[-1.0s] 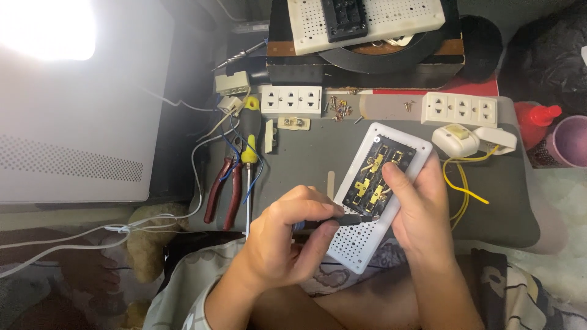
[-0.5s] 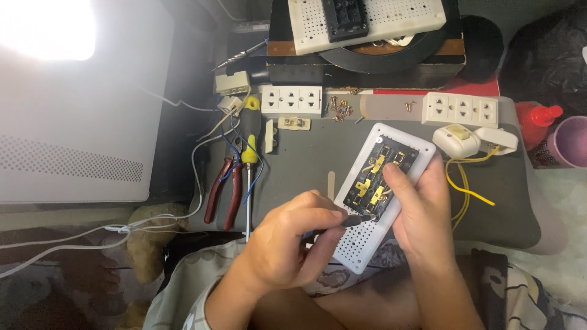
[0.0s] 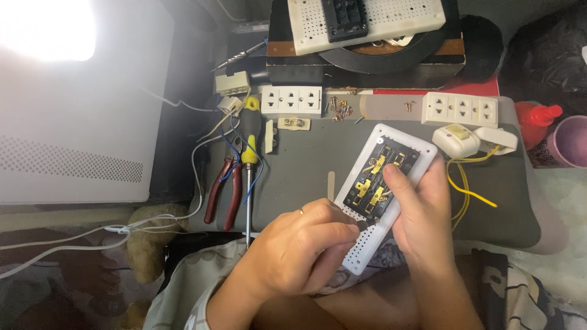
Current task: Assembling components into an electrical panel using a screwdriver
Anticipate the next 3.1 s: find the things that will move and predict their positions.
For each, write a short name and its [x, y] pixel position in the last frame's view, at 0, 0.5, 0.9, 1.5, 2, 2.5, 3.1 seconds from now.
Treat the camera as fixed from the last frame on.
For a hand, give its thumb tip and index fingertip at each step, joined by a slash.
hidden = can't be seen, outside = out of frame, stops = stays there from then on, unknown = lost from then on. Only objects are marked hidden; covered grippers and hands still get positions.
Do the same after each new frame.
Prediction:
white perforated panel with black socket block: [381, 196] [387, 195] [395, 190] [419, 185] [413, 183] stops
small black screwdriver: [349, 230] [344, 225] [349, 224] [363, 235] [366, 234] [368, 235] [361, 238]
left hand: [347, 240]/[351, 230] [335, 231]/[334, 216] [340, 235]/[343, 226] [372, 267]/[370, 249] [367, 264]/[372, 246] [365, 271]/[373, 253] [370, 260]/[365, 247]
right hand: [391, 173]/[402, 147] [406, 173]/[411, 141] [409, 176]/[428, 140] [432, 190]/[483, 156] [431, 185]/[469, 152] stops

